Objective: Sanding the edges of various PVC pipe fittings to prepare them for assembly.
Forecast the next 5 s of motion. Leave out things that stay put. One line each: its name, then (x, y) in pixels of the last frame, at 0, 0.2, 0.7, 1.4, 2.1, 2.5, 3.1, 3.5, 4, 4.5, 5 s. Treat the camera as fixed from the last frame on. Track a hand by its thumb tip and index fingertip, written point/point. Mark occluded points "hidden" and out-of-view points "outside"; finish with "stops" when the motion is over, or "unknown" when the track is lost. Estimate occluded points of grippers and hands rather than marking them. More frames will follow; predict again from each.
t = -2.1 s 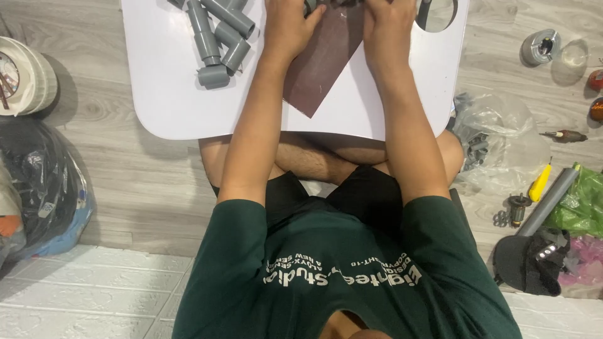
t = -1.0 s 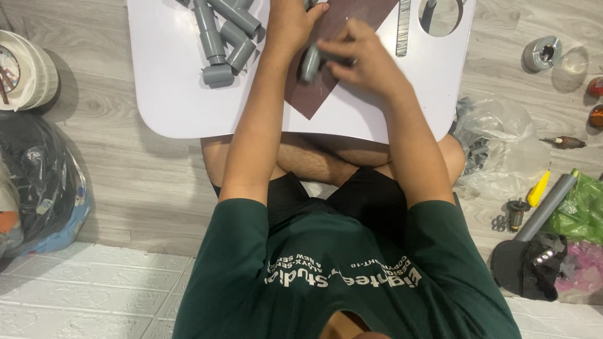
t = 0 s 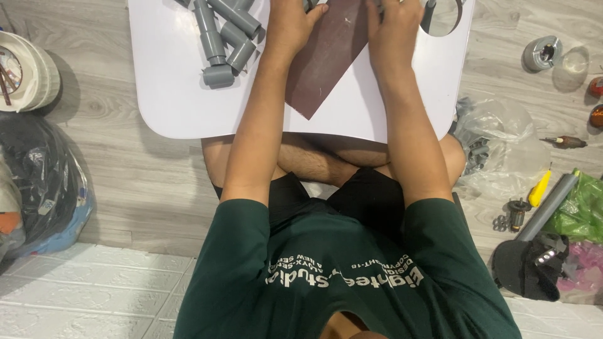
gray PVC elbow fitting: (371, 8) (383, 6) (360, 14) (367, 8) (356, 14) (365, 15) (374, 21) (375, 22) (359, 21) (377, 15) (375, 24)

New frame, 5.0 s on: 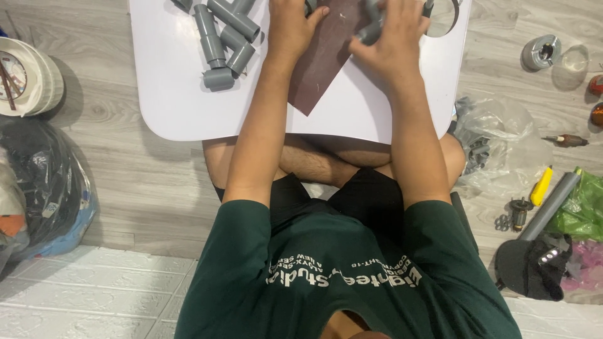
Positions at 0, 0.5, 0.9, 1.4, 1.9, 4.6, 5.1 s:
gray PVC elbow fitting: (373, 24) (355, 27) (357, 30) (334, 59) (360, 26) outside outside
left hand: (324, 11)/outside (324, 13)/outside (324, 11)/outside (324, 12)/outside (323, 11)/outside outside outside
right hand: (353, 41)/outside (345, 49)/(357, 11) (346, 52)/(360, 13) (329, 88)/(334, 46) (343, 58)/(355, 16) outside unknown

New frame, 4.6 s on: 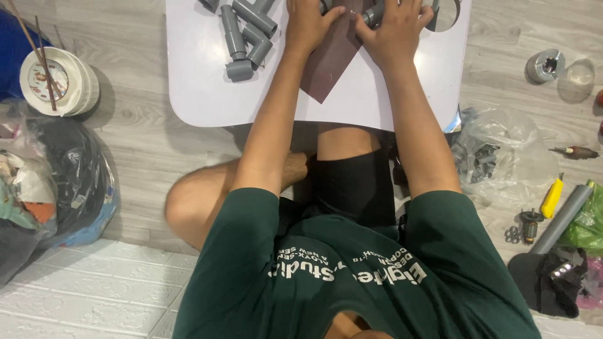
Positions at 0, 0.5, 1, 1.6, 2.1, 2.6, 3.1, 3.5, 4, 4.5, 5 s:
gray PVC elbow fitting: (374, 12) (373, 13) (372, 14) (371, 16) (384, 53) (387, 54) (389, 46) (385, 45) (389, 45) (383, 52) (391, 47)
reddish-brown sandpaper sheet: (335, 45) (335, 45) (350, 50) (335, 54) (356, 83) stops
left hand: (340, 10)/outside (336, 10)/(326, 9) (344, 54)/(332, 19) (296, 114)/(334, 98) (317, 150)/(341, 135) (343, 142)/(354, 115) (342, 53)/(350, 28) (336, 50)/(346, 28) (332, 52)/(346, 27) stops

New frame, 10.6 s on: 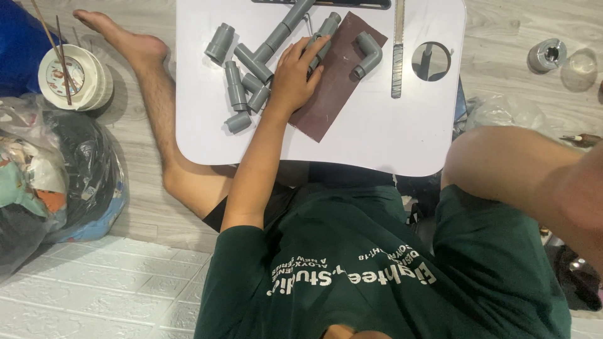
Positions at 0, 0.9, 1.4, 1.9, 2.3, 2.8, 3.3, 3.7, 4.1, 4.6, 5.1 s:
gray PVC elbow fitting: (371, 55) (371, 55) (371, 55) (371, 55) (364, 57) (355, 65) (357, 58) (354, 59) (352, 59) (356, 62) (363, 50)
reddish-brown sandpaper sheet: (337, 77) (337, 77) (337, 77) (337, 77) (337, 91) (342, 100) (343, 105) stops
gray PVC straight valve fitting: (321, 40) (321, 40) (321, 40) (320, 42) (321, 66) (324, 81) (325, 82) (327, 81) (326, 79) (326, 89) (330, 77)
left hand: (318, 69)/(326, 38) (317, 70)/(325, 39) (316, 67)/(324, 35) (318, 69)/(326, 41) (316, 92)/(322, 67) (329, 93)/(326, 68) (336, 88)/(322, 64) (339, 83)/(330, 58) (341, 82)/(329, 58) (340, 89)/(329, 65) (342, 77)/(335, 52)

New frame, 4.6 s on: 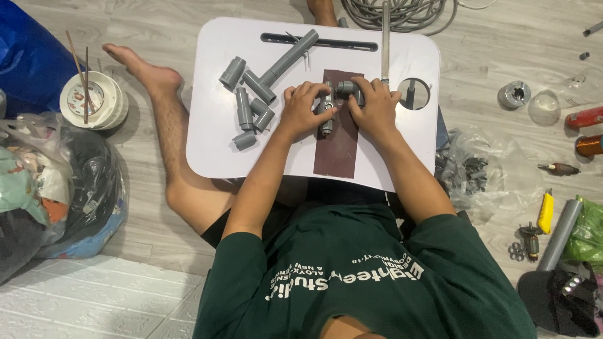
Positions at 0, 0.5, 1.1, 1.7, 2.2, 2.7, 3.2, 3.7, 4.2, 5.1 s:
gray PVC elbow fitting: (351, 89) (358, 78) (356, 77) (353, 77) (356, 71) (357, 68) (355, 66) (355, 70) (335, 110) (333, 113)
reddish-brown sandpaper sheet: (341, 126) (341, 126) (341, 126) (341, 126) (341, 126) (341, 126) (341, 126) (336, 110) (331, 124) (331, 124)
gray PVC straight valve fitting: (326, 108) (329, 98) (328, 96) (327, 95) (326, 95) (327, 94) (326, 92) (324, 89) (319, 73) (320, 67)
left hand: (338, 112)/(329, 92) (340, 101)/(334, 81) (338, 100)/(333, 81) (337, 98)/(333, 78) (336, 98)/(332, 78) (337, 97)/(332, 78) (337, 96)/(331, 76) (328, 93)/(327, 65) (318, 75)/(321, 62) (324, 86)/(325, 60)
right hand: (350, 96)/(352, 79) (358, 82)/(364, 64) (356, 82)/(363, 68) (356, 82)/(362, 65) (359, 76)/(365, 58) (359, 76)/(365, 57) (356, 74)/(361, 57) (357, 77)/(360, 59) (341, 117)/(335, 99) (337, 126)/(332, 108)

